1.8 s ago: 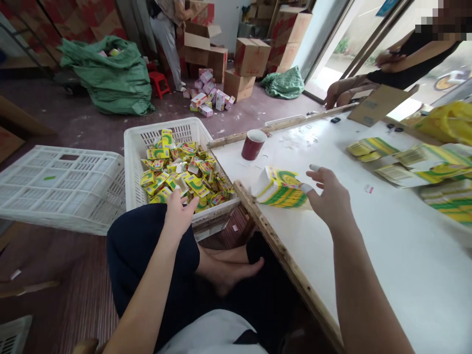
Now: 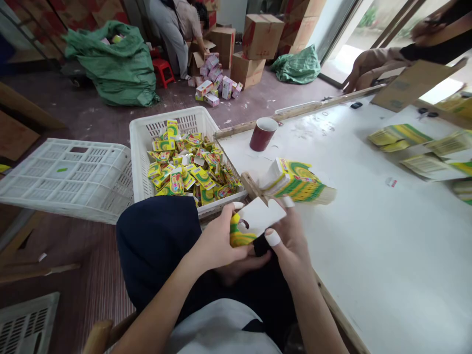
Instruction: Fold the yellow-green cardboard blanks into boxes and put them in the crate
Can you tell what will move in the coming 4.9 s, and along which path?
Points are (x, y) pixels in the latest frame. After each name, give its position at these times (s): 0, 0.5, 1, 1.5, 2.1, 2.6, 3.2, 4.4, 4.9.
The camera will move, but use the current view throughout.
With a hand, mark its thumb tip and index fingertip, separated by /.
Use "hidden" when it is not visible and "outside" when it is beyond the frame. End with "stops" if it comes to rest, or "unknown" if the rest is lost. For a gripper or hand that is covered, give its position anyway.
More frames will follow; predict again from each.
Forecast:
yellow-green cardboard box: (251, 222) (246, 233) (244, 228) (245, 233) (242, 222) (245, 224) hidden hidden hidden
yellow-green cardboard box: hidden hidden hidden hidden hidden hidden (295, 172) (227, 212) (236, 217)
left hand: (251, 247)/(245, 210) (247, 248)/(245, 224) (239, 243)/(241, 220) (244, 248)/(243, 225) (234, 220)/(218, 204) (237, 222)/(223, 206) (215, 201)/(201, 188) unknown
right hand: (263, 227)/(276, 197) (252, 238)/(241, 214) (255, 237)/(244, 226) (254, 244)/(247, 236) (257, 235)/(251, 225) (253, 237)/(260, 214) (308, 181)/(310, 165) (247, 226)/(253, 215) (247, 226)/(244, 221)

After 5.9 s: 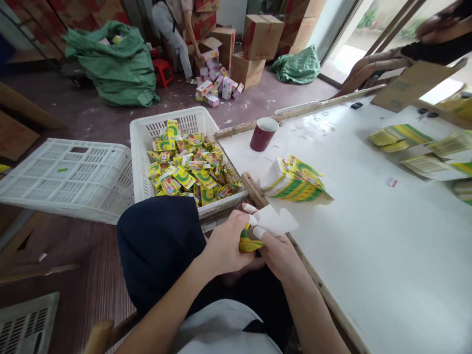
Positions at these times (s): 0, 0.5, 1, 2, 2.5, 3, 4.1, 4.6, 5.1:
yellow-green cardboard box: (257, 230) (248, 223) (241, 224) hidden hidden hidden hidden hidden hidden
yellow-green cardboard box: hidden hidden hidden (303, 169) (311, 169) (235, 219) (254, 227) (267, 236) (244, 235)
left hand: (250, 250)/(253, 224) (237, 237)/(236, 212) (238, 224)/(226, 205) (224, 203)/(219, 189) (254, 217)/(244, 200) unknown
right hand: (251, 223)/(243, 202) (260, 228)/(253, 206) (254, 232)/(249, 223) (320, 187)/(319, 175) (307, 197)/(311, 184) (248, 233)/(255, 222) (265, 236)/(256, 227) (267, 227)/(265, 202) (249, 239)/(243, 212)

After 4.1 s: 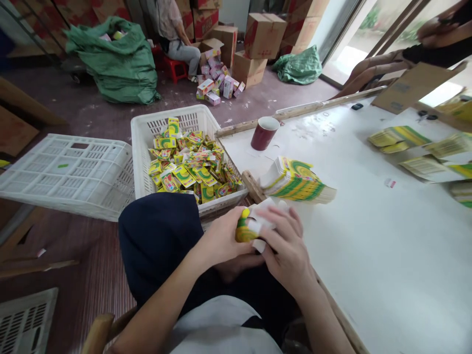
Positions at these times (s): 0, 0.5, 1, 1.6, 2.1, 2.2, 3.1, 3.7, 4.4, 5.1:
yellow-green cardboard box: (254, 223) (266, 232) (244, 232) (243, 220) (245, 218) (243, 219) (216, 186) (220, 187) stops
left hand: (258, 249)/(251, 213) (259, 248)/(259, 219) (251, 242)/(250, 218) (237, 214)/(222, 202) (239, 212)/(223, 202) (238, 210)/(223, 201) (220, 195)/(208, 184) (242, 209)/(234, 202) (265, 200)/(265, 190) (285, 192)/(295, 182)
right hand: (264, 232)/(256, 224) (266, 223)/(264, 200) (248, 235)/(243, 209) (257, 233)/(248, 221) (256, 231)/(253, 223) (257, 233)/(253, 226) (313, 180)/(314, 166) (314, 178)/(321, 165) (314, 181)/(306, 175) (317, 186)/(313, 177)

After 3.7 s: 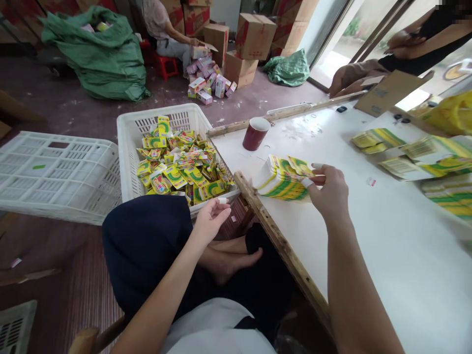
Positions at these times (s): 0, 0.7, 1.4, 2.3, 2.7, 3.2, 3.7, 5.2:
yellow-green cardboard box: (299, 167) (295, 169) (299, 174) (307, 182) (308, 182) (308, 175) (319, 176) (228, 222)
left hand: (234, 211)/(227, 204) (257, 202)/(256, 191) (276, 193)/(285, 183) (281, 186)/(288, 184) (280, 186)/(288, 183) (284, 213)/(289, 197) (269, 232)/(261, 205) (224, 214)/(221, 207)
right hand: (303, 179)/(310, 166) (303, 182)/(295, 176) (306, 186)/(302, 178) (316, 183)/(316, 175) (309, 183)/(311, 179) (311, 184)/(313, 182) (324, 200)/(329, 195) (230, 232)/(228, 225)

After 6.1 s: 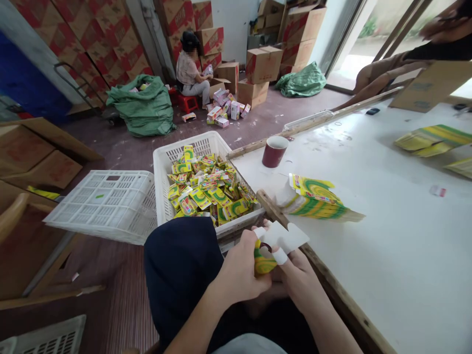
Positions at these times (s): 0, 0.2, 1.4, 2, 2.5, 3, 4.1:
yellow-green cardboard box: (273, 248) (272, 248) (261, 245) (236, 209) hidden hidden hidden
yellow-green cardboard box: hidden hidden hidden hidden hidden (312, 189) (249, 237)
stack of yellow-green cardboard blanks: (317, 201) (317, 201) (317, 201) (317, 201) (307, 197) (308, 202) (308, 202)
left hand: (267, 276)/(265, 238) (271, 276)/(266, 238) (257, 262)/(262, 235) (240, 218)/(224, 196) (246, 228)/(240, 213) (248, 234)/(244, 220) unknown
right hand: (274, 243)/(261, 223) (291, 241)/(260, 222) (268, 257)/(261, 250) (328, 204)/(343, 172) (319, 213)/(317, 185) (332, 208)/(330, 188) (254, 260)/(257, 243)

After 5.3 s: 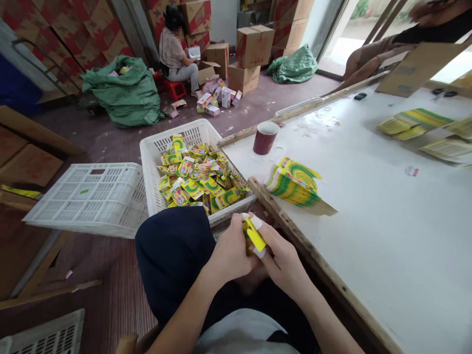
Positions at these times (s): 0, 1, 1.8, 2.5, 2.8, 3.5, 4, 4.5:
yellow-green cardboard box: (253, 235) (252, 230) (260, 233) (267, 235) (267, 228) (273, 233) (197, 158) hidden
left hand: (254, 252)/(251, 224) (249, 247)/(250, 221) (246, 229)/(227, 212) (260, 234)/(245, 227) (255, 230)/(237, 220) (266, 240)/(251, 224) (217, 185)/(192, 174) (245, 220)/(237, 210)
right hand: (254, 243)/(247, 216) (262, 242)/(249, 224) (269, 232)/(269, 209) (275, 220)/(276, 210) (277, 225)/(279, 206) (283, 221)/(282, 211) (316, 194)/(328, 182) (313, 194)/(317, 175)

